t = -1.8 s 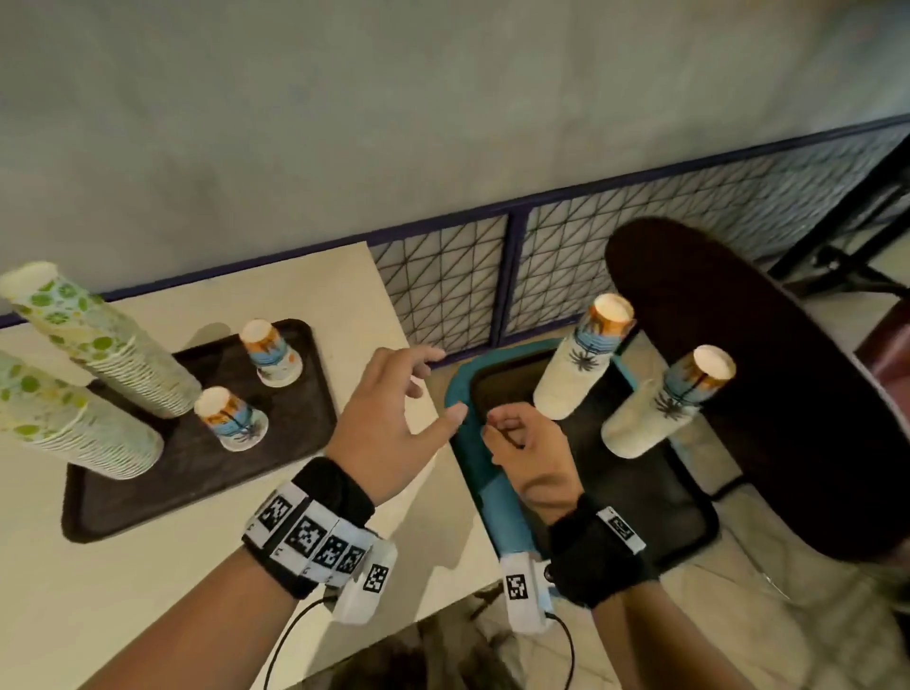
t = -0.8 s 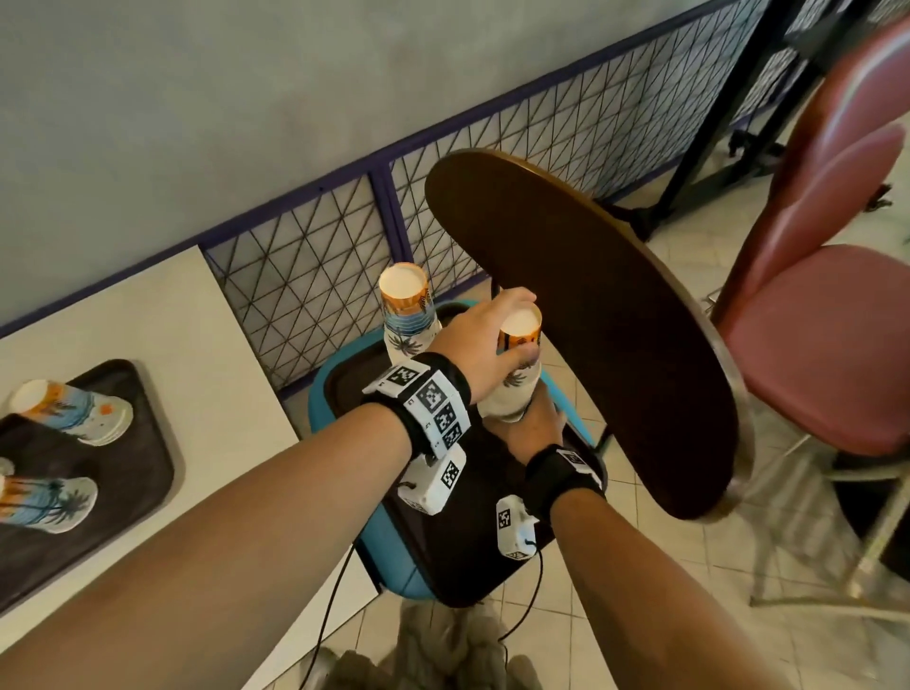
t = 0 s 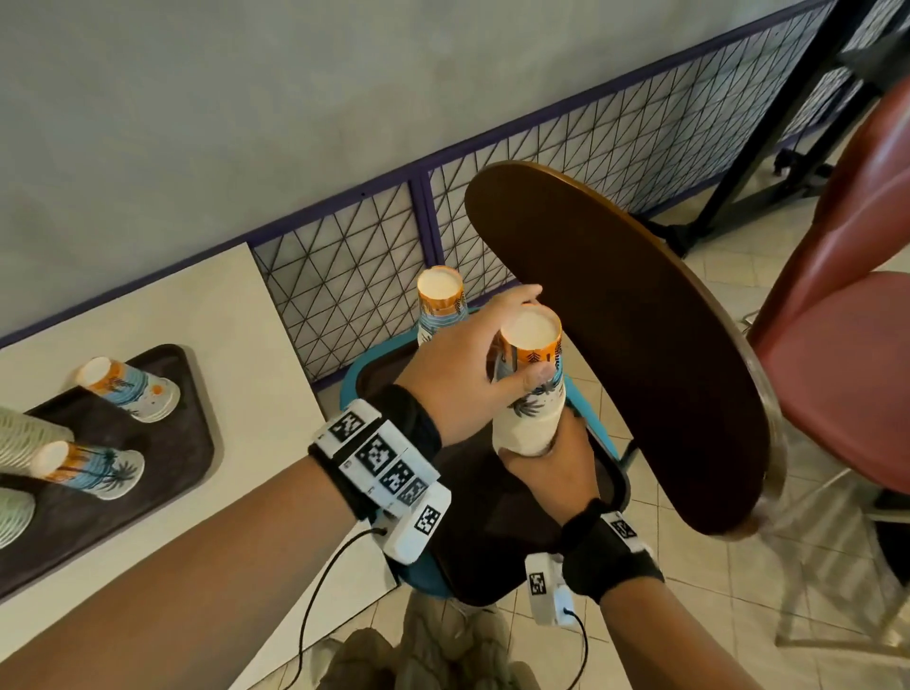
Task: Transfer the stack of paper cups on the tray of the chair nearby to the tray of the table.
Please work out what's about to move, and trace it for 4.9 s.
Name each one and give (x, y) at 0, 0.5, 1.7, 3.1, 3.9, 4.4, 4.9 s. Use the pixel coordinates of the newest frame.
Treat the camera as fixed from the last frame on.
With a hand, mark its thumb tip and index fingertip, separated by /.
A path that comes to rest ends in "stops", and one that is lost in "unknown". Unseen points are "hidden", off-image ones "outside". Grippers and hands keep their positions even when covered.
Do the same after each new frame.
stack of palm-print paper cups: (528, 381) (229, 373) (45, 352) stops
stack of palm-print paper cups: (441, 306) (441, 306) (441, 306) (445, 337) (435, 338) (406, 339) (131, 373)
left hand: (549, 364)/(538, 290) (172, 328)/(132, 254) outside (463, 321)/(432, 236) (423, 307)/(426, 257) (383, 312)/(361, 235) outside
right hand: (498, 450)/(524, 400) (289, 477)/(318, 402) (106, 403)/(128, 355) (463, 409)/(499, 364) (429, 397)/(458, 355) (402, 408)/(429, 357) (179, 469)/(215, 393)

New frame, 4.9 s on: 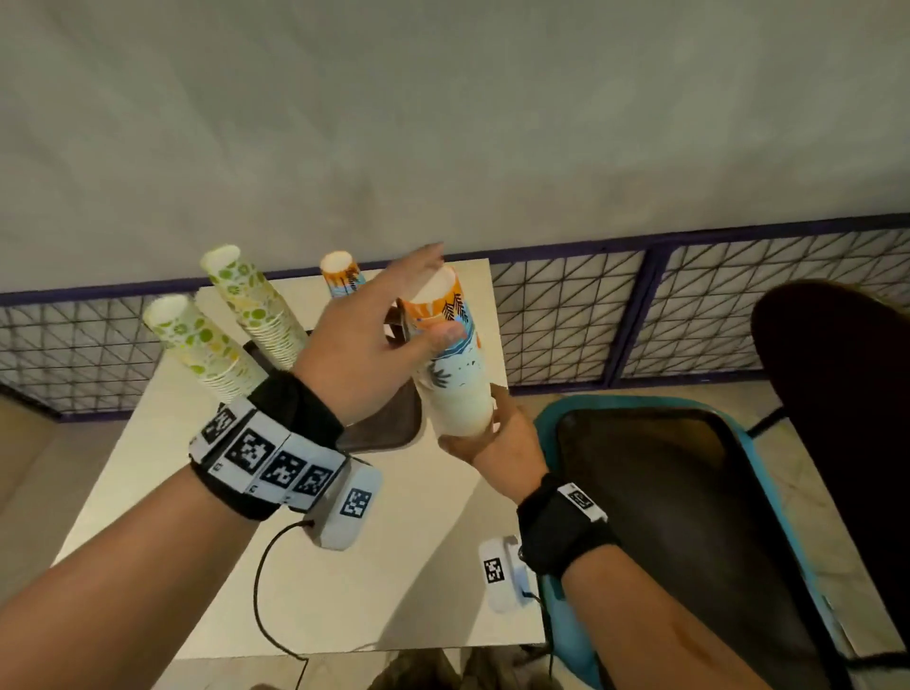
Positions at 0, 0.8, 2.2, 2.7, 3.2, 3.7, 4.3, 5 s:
stack of palm-print paper cups: (344, 280) (344, 280) (339, 309) (343, 324) (337, 326) (319, 317) stops
stack of palm-print paper cups: (448, 356) (310, 353) (303, 356) (302, 339) (305, 332) (293, 351) stops
taller stack of green leaf-print cups: (256, 306) (256, 306) (256, 306) (256, 306) (256, 306) (256, 306) (256, 306) (275, 325)
shorter stack of green leaf-print cups: (203, 350) (203, 350) (203, 350) (203, 350) (203, 350) (203, 350) (243, 371) (227, 362)
left hand: (458, 322)/(442, 239) (284, 323)/(278, 275) (307, 347)/(292, 302) (308, 330)/(295, 285) (313, 325)/(297, 269) (258, 297)/(220, 238) (216, 341)/(183, 289) (192, 343)/(180, 293)
right hand: (438, 444)/(473, 390) (305, 404)/(340, 372) (324, 301)/(346, 268) (337, 319)/(358, 281) (336, 320)/(360, 284) (324, 303)/(367, 243) (195, 274)/(188, 210) (218, 289)/(213, 264)

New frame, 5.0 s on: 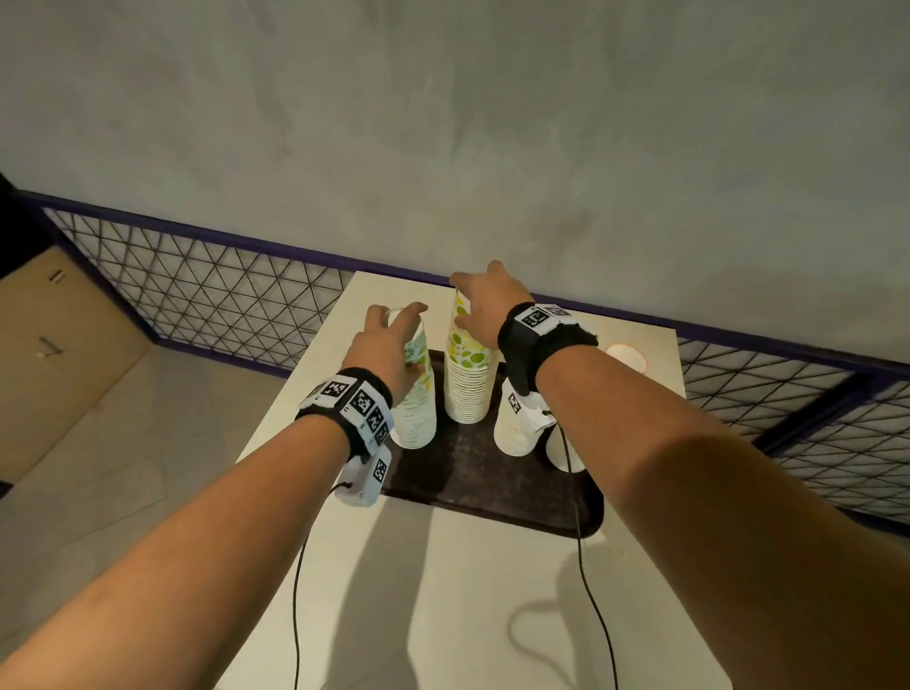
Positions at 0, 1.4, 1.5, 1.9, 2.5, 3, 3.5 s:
stack of palm-print paper cups: (518, 415) (518, 415) (518, 415) (528, 399) (538, 393) stops
taller stack of green leaf-print cups: (471, 356) (464, 378) (464, 376) (472, 378) (473, 328) stops
shorter stack of green leaf-print cups: (411, 381) (401, 336) stops
left hand: (414, 367)/(420, 310) (457, 363)/(452, 249) (468, 367)/(466, 248) (480, 357)/(504, 300) (533, 359)/(555, 292) (561, 371)/(575, 324) (560, 380)/(575, 320)
right hand: (461, 317)/(457, 285) (454, 348)/(458, 284) (468, 336)/(478, 264) (537, 372)/(527, 334) (588, 360)/(596, 302) (602, 384)/(604, 338) (607, 383)/(598, 326)

